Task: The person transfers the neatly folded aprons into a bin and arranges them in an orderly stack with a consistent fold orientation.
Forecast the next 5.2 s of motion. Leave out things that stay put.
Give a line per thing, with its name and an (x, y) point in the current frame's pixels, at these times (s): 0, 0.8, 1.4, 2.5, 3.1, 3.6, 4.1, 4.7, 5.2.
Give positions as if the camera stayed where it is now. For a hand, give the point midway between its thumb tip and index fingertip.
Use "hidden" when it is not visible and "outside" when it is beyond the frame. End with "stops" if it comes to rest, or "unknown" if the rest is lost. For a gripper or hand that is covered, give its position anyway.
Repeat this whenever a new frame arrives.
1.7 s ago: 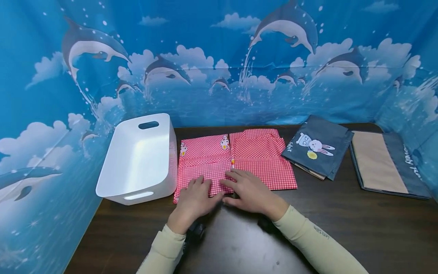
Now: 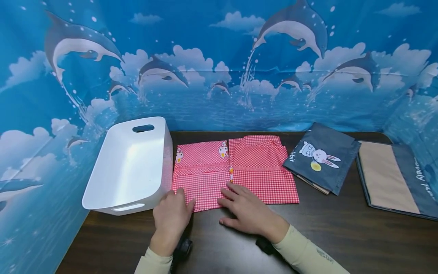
red gingham apron with rabbit patches: (201, 174) (201, 174) (201, 174) (201, 185) (202, 185) (203, 183) (203, 184) (200, 174) (198, 175)
left hand: (182, 201) (184, 207) (186, 210) (181, 208) (179, 190) (180, 180) (176, 184) (171, 175) (167, 179)
right hand: (213, 211) (214, 212) (215, 218) (218, 209) (217, 209) (218, 209) (217, 209) (219, 185) (221, 184)

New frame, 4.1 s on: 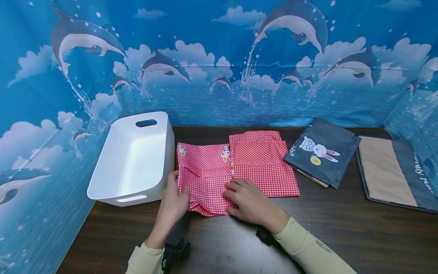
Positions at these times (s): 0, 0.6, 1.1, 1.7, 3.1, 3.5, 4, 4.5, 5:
red gingham apron with rabbit patches: (205, 177) (202, 167) (200, 168) (198, 171) (204, 171) (212, 162) (237, 142) (240, 139) (237, 138)
left hand: (178, 178) (173, 168) (170, 172) (170, 173) (179, 176) (186, 169) (206, 148) (210, 145) (207, 144)
right hand: (218, 202) (220, 178) (222, 177) (218, 181) (223, 176) (231, 167) (256, 150) (260, 147) (258, 147)

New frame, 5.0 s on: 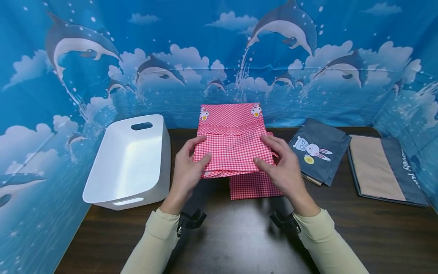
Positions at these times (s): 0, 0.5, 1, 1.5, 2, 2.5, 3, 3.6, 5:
red gingham apron with rabbit patches: (233, 139) (213, 137) (183, 140) (158, 146) (139, 152) (125, 156) (126, 156) (126, 155) (121, 153)
left hand: (203, 145) (185, 144) (158, 148) (129, 154) (108, 162) (94, 168) (94, 167) (94, 165) (89, 164)
right hand: (253, 147) (237, 144) (209, 146) (183, 151) (160, 157) (147, 164) (146, 165) (146, 164) (143, 164)

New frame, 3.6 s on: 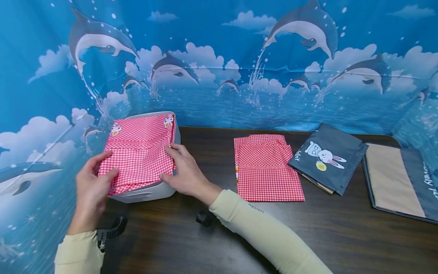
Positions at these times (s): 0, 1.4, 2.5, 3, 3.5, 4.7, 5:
red gingham apron with rabbit patches: (140, 151) (135, 149) (145, 162) stops
left hand: (108, 158) (103, 157) (104, 157) (124, 150) (166, 154) (249, 174) (252, 177)
right hand: (157, 160) (154, 160) (157, 160) (168, 157) (195, 154) (262, 174) (262, 178)

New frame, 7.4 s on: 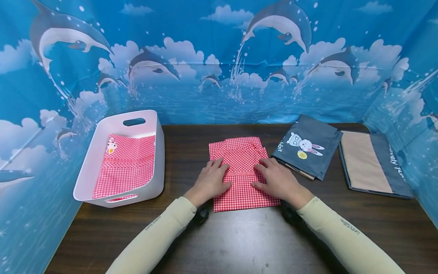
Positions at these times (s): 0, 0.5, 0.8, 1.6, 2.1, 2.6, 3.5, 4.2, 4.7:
left hand: (226, 173) (221, 168) (214, 168) (213, 167) (214, 165) (214, 163) (214, 171) stops
right hand: (248, 176) (250, 171) (259, 163) (260, 164) (258, 162) (257, 160) (256, 167) stops

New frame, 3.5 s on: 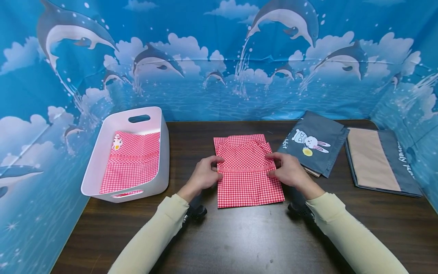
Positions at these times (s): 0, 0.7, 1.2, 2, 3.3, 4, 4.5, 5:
red gingham apron: (246, 170) (246, 170) (246, 170) (247, 170) (246, 170) (246, 170) (246, 167) (242, 162)
left hand: (219, 168) (218, 168) (219, 168) (219, 168) (218, 168) (218, 167) (216, 163) (212, 158)

